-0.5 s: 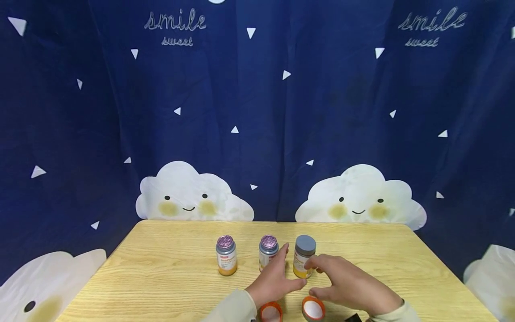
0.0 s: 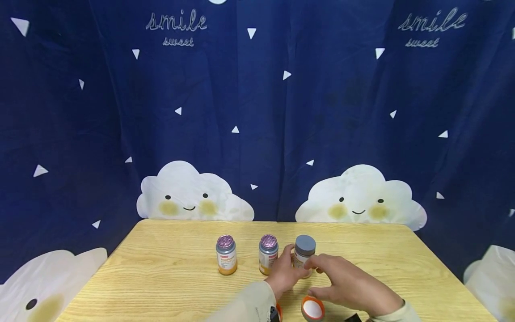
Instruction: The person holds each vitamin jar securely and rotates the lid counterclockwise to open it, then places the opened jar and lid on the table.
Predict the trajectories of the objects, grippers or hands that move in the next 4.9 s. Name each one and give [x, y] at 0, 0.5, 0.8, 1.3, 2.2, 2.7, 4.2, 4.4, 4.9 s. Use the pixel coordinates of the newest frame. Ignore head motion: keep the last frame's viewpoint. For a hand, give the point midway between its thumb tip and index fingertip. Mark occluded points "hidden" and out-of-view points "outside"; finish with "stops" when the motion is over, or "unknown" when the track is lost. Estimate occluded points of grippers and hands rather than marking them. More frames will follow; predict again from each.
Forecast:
vitamin jar with gray lid: [304, 256] [304, 256] [305, 259] [286, 265] [252, 278] stops
left hand: [305, 256] [308, 258] [311, 260] [293, 265] [259, 278] [260, 282] [252, 284] stops
right hand: [308, 282] [307, 283] [304, 281] [294, 276] [267, 273] [260, 270] [261, 273] stops

